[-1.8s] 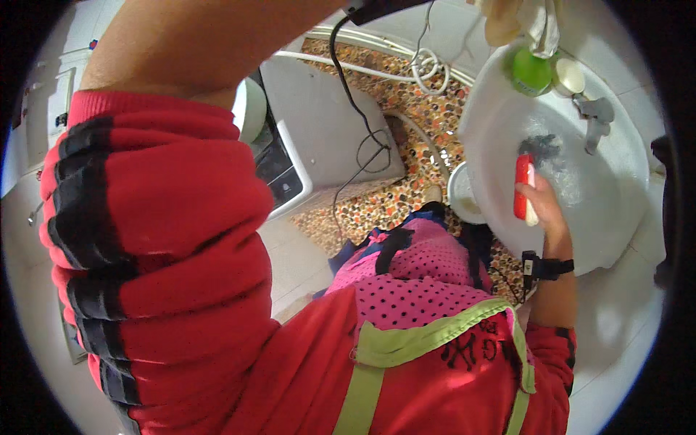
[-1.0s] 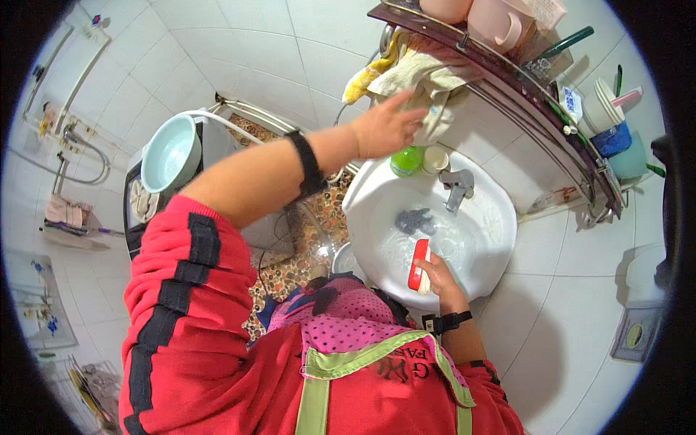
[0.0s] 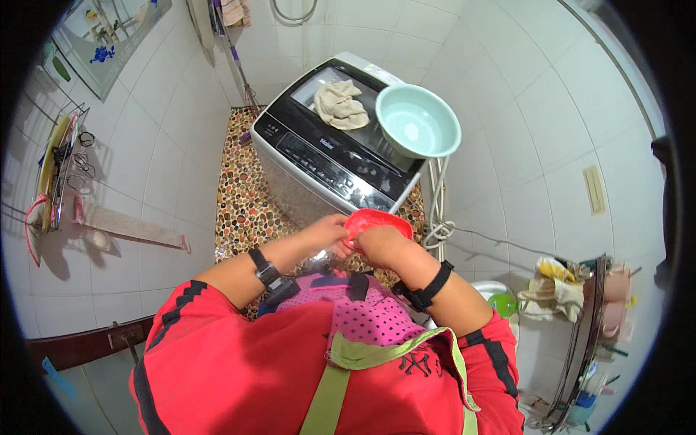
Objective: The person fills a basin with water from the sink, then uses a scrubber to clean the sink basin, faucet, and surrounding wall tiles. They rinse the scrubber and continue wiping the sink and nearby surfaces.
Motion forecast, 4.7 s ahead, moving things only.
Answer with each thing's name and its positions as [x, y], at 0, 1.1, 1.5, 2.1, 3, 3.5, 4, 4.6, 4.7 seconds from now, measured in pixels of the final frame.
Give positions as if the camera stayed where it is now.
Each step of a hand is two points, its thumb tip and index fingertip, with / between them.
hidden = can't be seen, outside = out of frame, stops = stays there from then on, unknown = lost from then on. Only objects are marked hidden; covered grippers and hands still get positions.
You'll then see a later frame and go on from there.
red soap dish with soap: [378, 225] [296, 87] [326, 98] hidden hidden hidden hidden hidden hidden
gray steel wool scrubber: [460, 337] [460, 337] [460, 337] [460, 337] [444, 345] [514, 351] [512, 357] [515, 338] [514, 342]
left hand: [351, 231]/[355, 226] [277, 86]/[276, 93] [350, 132]/[353, 125] [575, 275]/[588, 282] [587, 284]/[603, 293] [589, 280]/[604, 289] [590, 271]/[604, 282] stops
right hand: [366, 258]/[367, 249] [417, 330]/[425, 324] [436, 361]/[442, 358] [428, 341]/[439, 337] [430, 340]/[432, 336] [504, 349]/[510, 347] [509, 355]/[512, 355] [500, 341]/[506, 334] [500, 344]/[505, 339]

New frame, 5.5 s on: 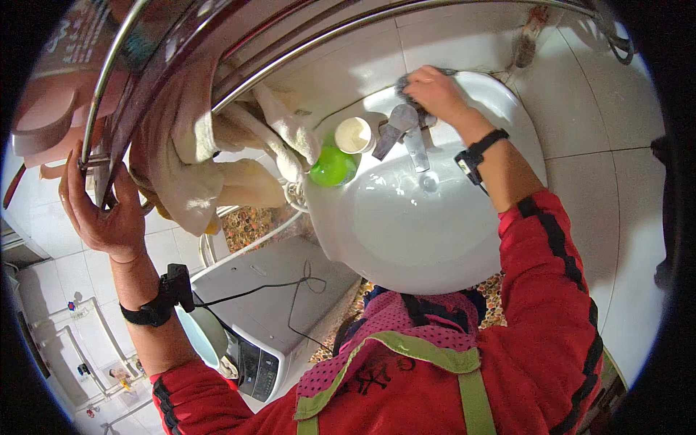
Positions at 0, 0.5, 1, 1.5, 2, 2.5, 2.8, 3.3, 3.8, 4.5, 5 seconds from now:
gray steel wool scrubber: [412, 83] [443, 78] [438, 79] [489, 73] [473, 73] [508, 68] [472, 57] [466, 62] [461, 66] stops
left hand: [106, 162]/[73, 148] [106, 162]/[74, 149] [107, 162]/[77, 146] [110, 156]/[80, 140] [110, 153]/[80, 137] [116, 159]/[86, 140] [115, 159]/[84, 143] [110, 162]/[81, 149] stops
right hand: [413, 94]/[409, 90] [434, 85]/[431, 79] [442, 90]/[437, 81] [483, 75]/[486, 71] [475, 73]/[479, 72] [497, 65]/[507, 64] [461, 48]/[469, 59] [475, 50]/[464, 50] [481, 48]/[485, 49] [482, 52]/[481, 50] [478, 48]/[478, 53]

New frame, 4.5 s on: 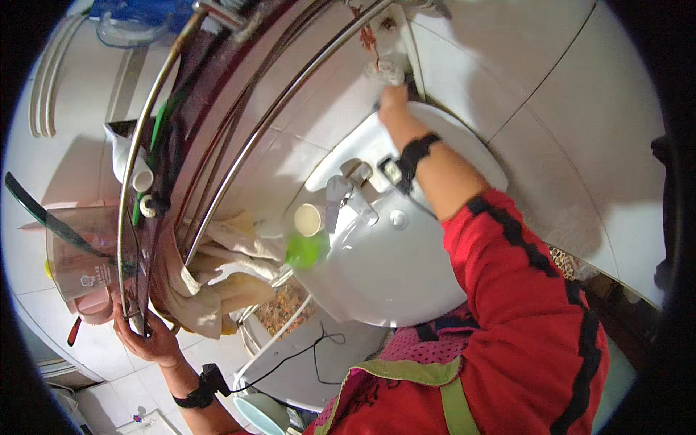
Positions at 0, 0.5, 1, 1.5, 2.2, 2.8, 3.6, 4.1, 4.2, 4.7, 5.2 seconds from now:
gray steel wool scrubber: [380, 103] [373, 106] [365, 109] hidden hidden [395, 95] [307, 95] [265, 113] [252, 120] [258, 129] [202, 177]
right hand: [388, 77]/[389, 73] [380, 79]/[385, 81] [363, 105]/[375, 94] [376, 78]/[392, 80] [394, 72]/[387, 74] [385, 89]/[390, 79] [285, 136]/[303, 91] [282, 85]/[264, 68] [243, 138]/[228, 111] [280, 158]/[249, 145] [237, 188]/[209, 187]

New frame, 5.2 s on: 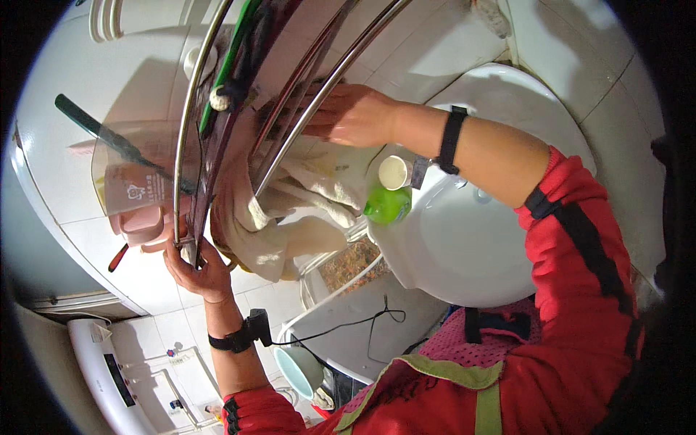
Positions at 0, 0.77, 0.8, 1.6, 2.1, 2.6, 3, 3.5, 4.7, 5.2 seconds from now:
gray steel wool scrubber: [285, 114] [352, 113] [358, 106] [372, 98] [376, 99] [371, 103] [351, 161] hidden hidden hidden
bunch of cream and yellow towels: [272, 223] [272, 223] [272, 223] [267, 203] [264, 204] [266, 215] [272, 214] [273, 194] [239, 175] [236, 196]
left hand: [191, 239]/[170, 235] [206, 245]/[164, 249] [212, 250]/[166, 259] [309, 202]/[307, 197] [306, 188]/[313, 173] [276, 228]/[271, 203] [278, 215]/[269, 195] [295, 245]/[292, 226] [300, 253]/[288, 233] [288, 253]/[268, 233]
right hand: [322, 129]/[291, 124] [381, 122]/[355, 121] [387, 117]/[362, 116] [404, 109]/[371, 107] [409, 110]/[379, 108] [403, 111]/[371, 108] [372, 160]/[358, 159] [350, 182]/[344, 183] [373, 154]/[370, 154] [367, 156]/[361, 160]

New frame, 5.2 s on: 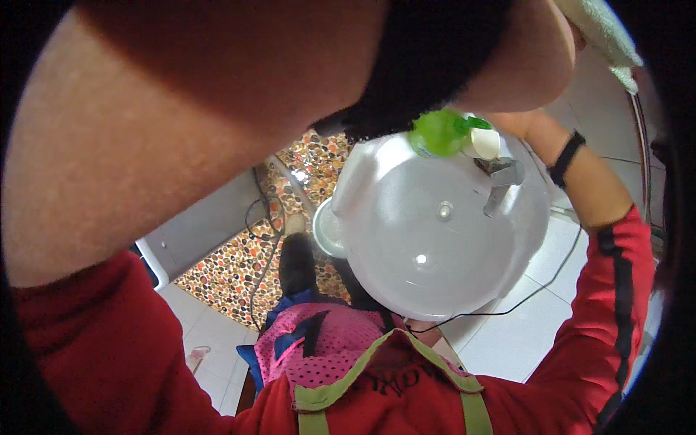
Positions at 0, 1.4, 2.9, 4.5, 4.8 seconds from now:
gray steel wool scrubber: hidden [509, 100] [529, 170] [526, 158] [491, 114]
bunch of cream and yellow towels: [604, 33] outside outside outside outside
left hand: [520, 88]/[564, 65] [513, 59]/[544, 45] [428, 7]/outside [432, 25]/[438, 6] [437, 17]/[441, 1]
right hand: [479, 97]/[464, 84] [514, 124]/[500, 102] [536, 173]/[541, 177] [530, 152]/[526, 148] [506, 122]/[506, 124]

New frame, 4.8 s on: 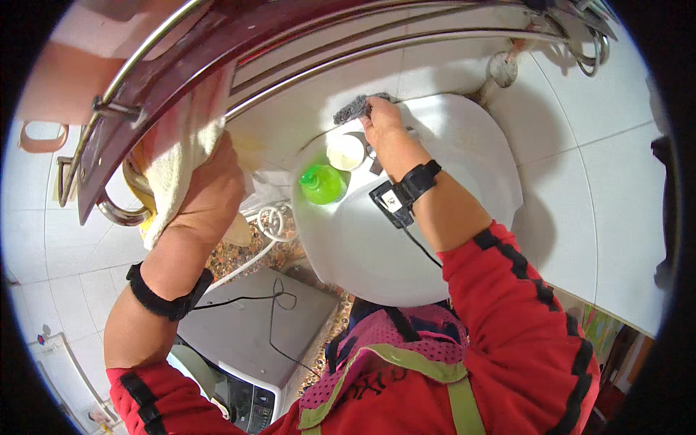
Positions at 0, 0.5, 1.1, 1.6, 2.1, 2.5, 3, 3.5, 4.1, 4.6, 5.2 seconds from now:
gray steel wool scrubber: [358, 108] [371, 114] [383, 112] [442, 99] [445, 199] [442, 190] [376, 118] [421, 104] [477, 142] [444, 122] [454, 125]
bunch of cream and yellow towels: [183, 147] [173, 154] [158, 158] [160, 156] [166, 150] [169, 148] [164, 156] [162, 156] [163, 150] [155, 155] [157, 159]
right hand: [372, 98]/[376, 97] [395, 127]/[382, 123] [404, 118]/[385, 119] [457, 105]/[441, 98] [451, 213]/[443, 205] [450, 190]/[445, 184] [400, 118]/[380, 117] [437, 112]/[424, 102] [489, 150]/[484, 137] [454, 132]/[446, 123] [454, 130]/[448, 121]

